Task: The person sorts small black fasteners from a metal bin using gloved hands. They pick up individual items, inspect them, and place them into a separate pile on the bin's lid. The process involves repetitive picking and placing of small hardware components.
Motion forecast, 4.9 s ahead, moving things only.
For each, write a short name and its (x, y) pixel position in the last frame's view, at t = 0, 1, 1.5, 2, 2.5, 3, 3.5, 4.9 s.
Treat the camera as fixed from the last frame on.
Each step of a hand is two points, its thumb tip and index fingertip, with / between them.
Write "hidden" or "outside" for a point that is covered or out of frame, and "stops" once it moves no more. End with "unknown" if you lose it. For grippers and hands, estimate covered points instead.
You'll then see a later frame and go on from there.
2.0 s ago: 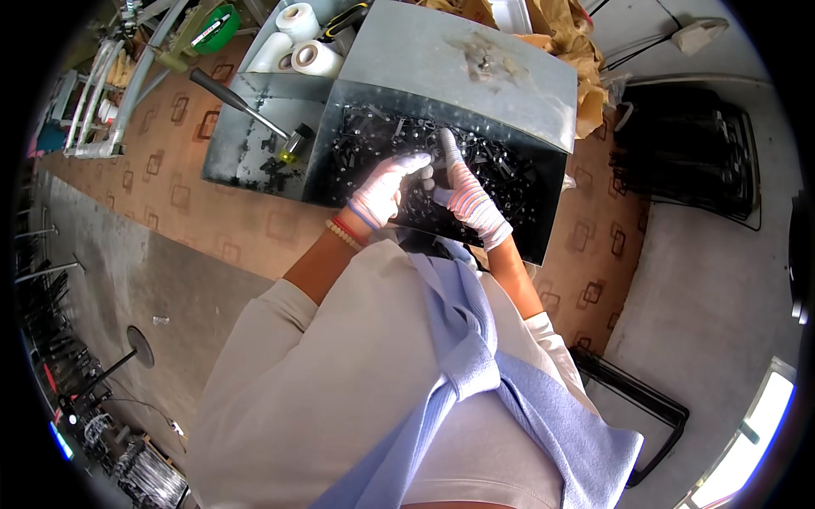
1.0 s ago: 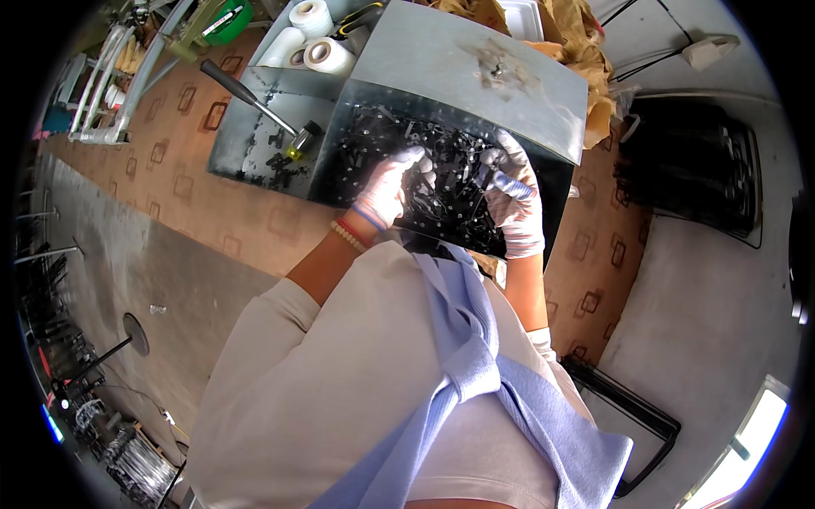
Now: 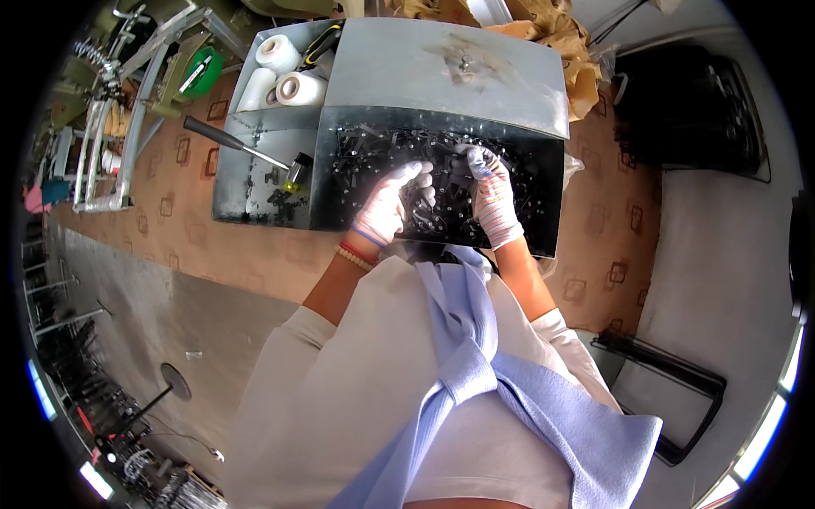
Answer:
left hand: (411, 165)/(428, 167) (418, 166)/(433, 168) (410, 165)/(421, 167) (414, 167)/(426, 174) (423, 173)/(438, 182) (424, 175)/(437, 185) (419, 165)/(434, 178) (421, 173)/(428, 173)
right hand: (475, 152)/(463, 152) (467, 140)/(453, 157) (461, 152)/(456, 139) (441, 171)/(433, 143) (457, 154)/(441, 157) (445, 154)/(435, 157) (460, 148)/(449, 148) (481, 151)/(473, 153)

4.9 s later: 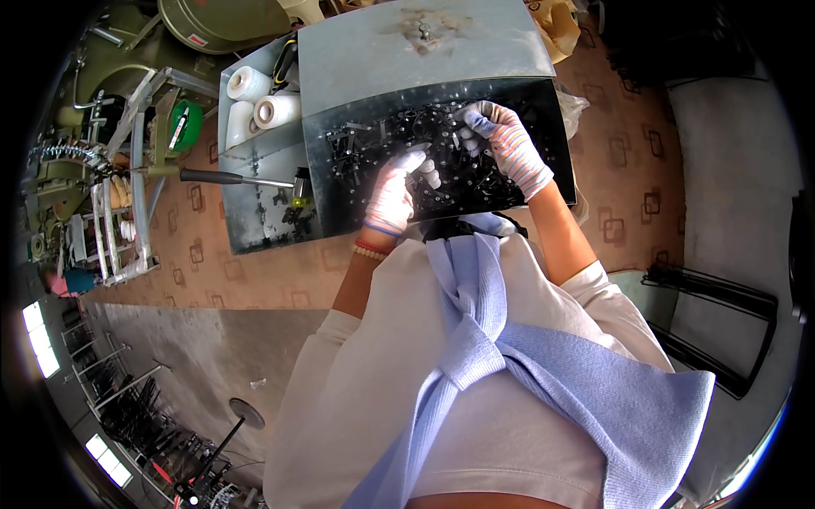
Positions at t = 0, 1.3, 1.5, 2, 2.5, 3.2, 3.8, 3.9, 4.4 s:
left hand: (417, 153)/(424, 151) (403, 146)/(418, 148) stops
right hand: (467, 114)/(462, 118) (464, 142)/(474, 133) (461, 127)/(464, 122) (451, 140)/(446, 137) (459, 162)/(445, 158) (442, 173)/(446, 174) (441, 165)/(441, 161) (440, 166)/(442, 163) (441, 175)/(426, 162)

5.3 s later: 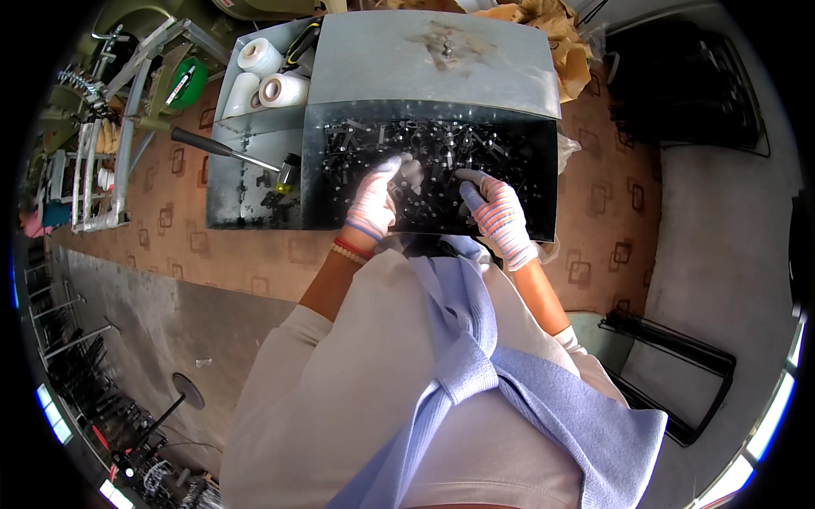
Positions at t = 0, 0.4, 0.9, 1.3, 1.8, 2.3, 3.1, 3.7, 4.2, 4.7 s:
right hand: (464, 188)/(457, 177) (466, 195)/(463, 187) (466, 196)/(463, 187) (465, 198)/(464, 187) (463, 199)/(463, 187) (463, 199)/(463, 189) (441, 162)/(439, 150) (462, 156)/(449, 151) (442, 177)/(431, 151) (431, 187)/(426, 172)

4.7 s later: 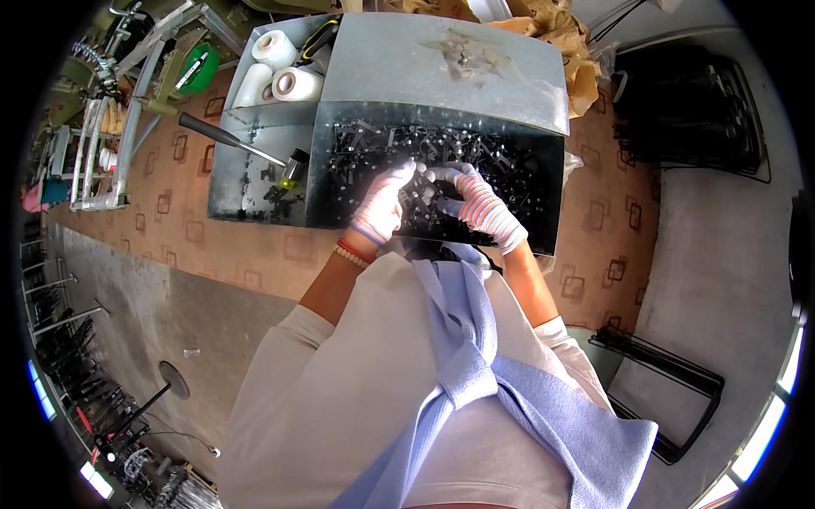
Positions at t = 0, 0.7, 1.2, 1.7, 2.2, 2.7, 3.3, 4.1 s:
right hand: (437, 194)/(433, 178) (455, 174)/(455, 174) (474, 167)/(463, 161) (456, 162)/(450, 168) (441, 137)/(434, 129) (451, 163)/(454, 158) (445, 175)/(452, 179) (441, 187)/(436, 183)

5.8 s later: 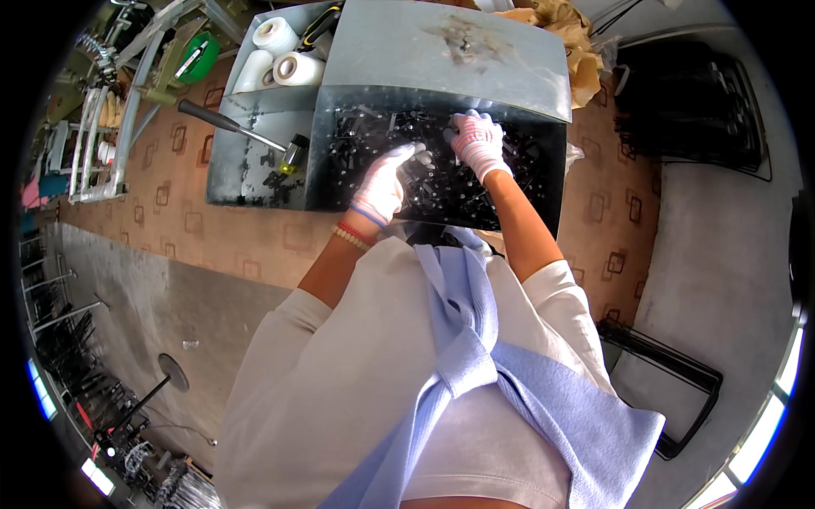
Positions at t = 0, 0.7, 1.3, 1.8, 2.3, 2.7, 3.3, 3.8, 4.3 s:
right hand: (448, 135)/(456, 126) (459, 137)/(460, 126) (446, 158)/(440, 154) (454, 163)/(446, 174) (442, 170)/(439, 174) (442, 173)/(442, 173) (437, 163)/(436, 167) (473, 147)/(464, 134) (468, 149)/(466, 139)

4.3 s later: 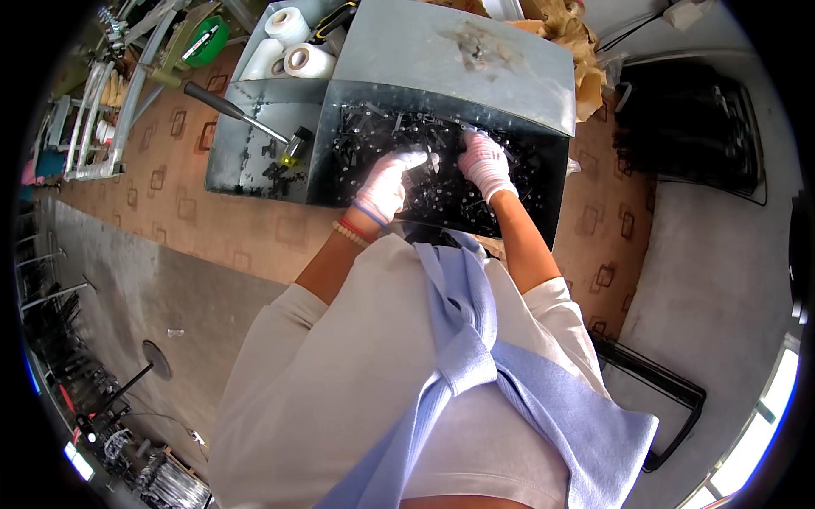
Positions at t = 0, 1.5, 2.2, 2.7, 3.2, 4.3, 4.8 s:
left hand: (419, 152)/(431, 151) (420, 152)/(431, 143) (415, 155)/(430, 144) (413, 151)/(430, 144) (420, 149)/(436, 145) (397, 149)/(400, 134) (373, 174)/(376, 158)
right hand: (470, 155)/(468, 145) (434, 175)/(438, 164) (459, 158)/(467, 155) (460, 172)/(457, 170) (459, 188)/(461, 181) (475, 184)/(472, 170) (468, 191)/(461, 177)

